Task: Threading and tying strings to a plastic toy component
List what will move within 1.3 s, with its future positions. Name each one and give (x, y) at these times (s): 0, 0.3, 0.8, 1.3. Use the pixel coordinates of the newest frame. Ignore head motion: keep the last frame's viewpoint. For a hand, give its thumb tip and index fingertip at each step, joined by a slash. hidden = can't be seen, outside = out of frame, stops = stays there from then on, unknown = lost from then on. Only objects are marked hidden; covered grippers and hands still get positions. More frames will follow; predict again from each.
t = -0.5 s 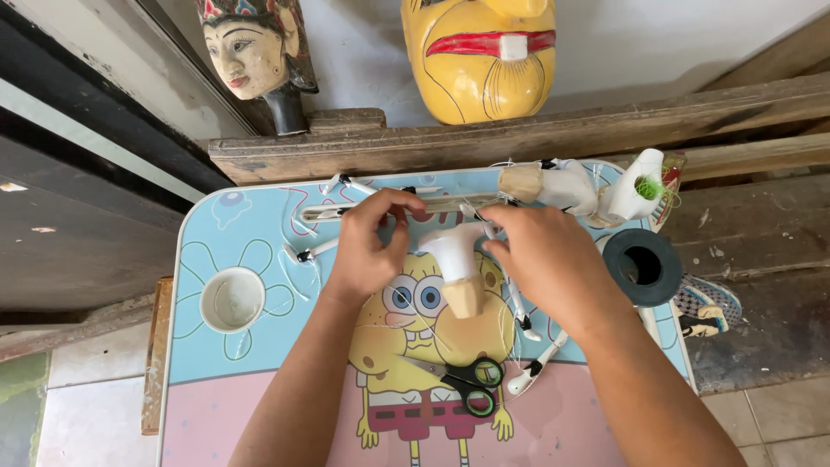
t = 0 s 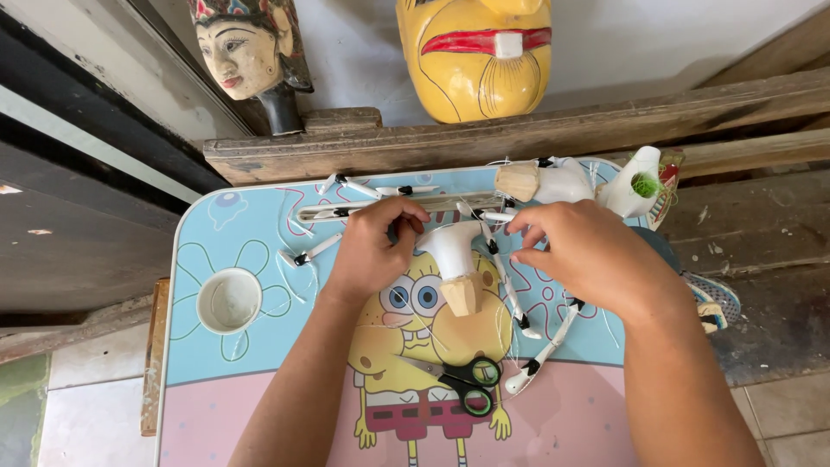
right hand: (523, 251)/(515, 243) (508, 263)/(511, 256) (469, 255)/(454, 220) (460, 281)/(463, 239)

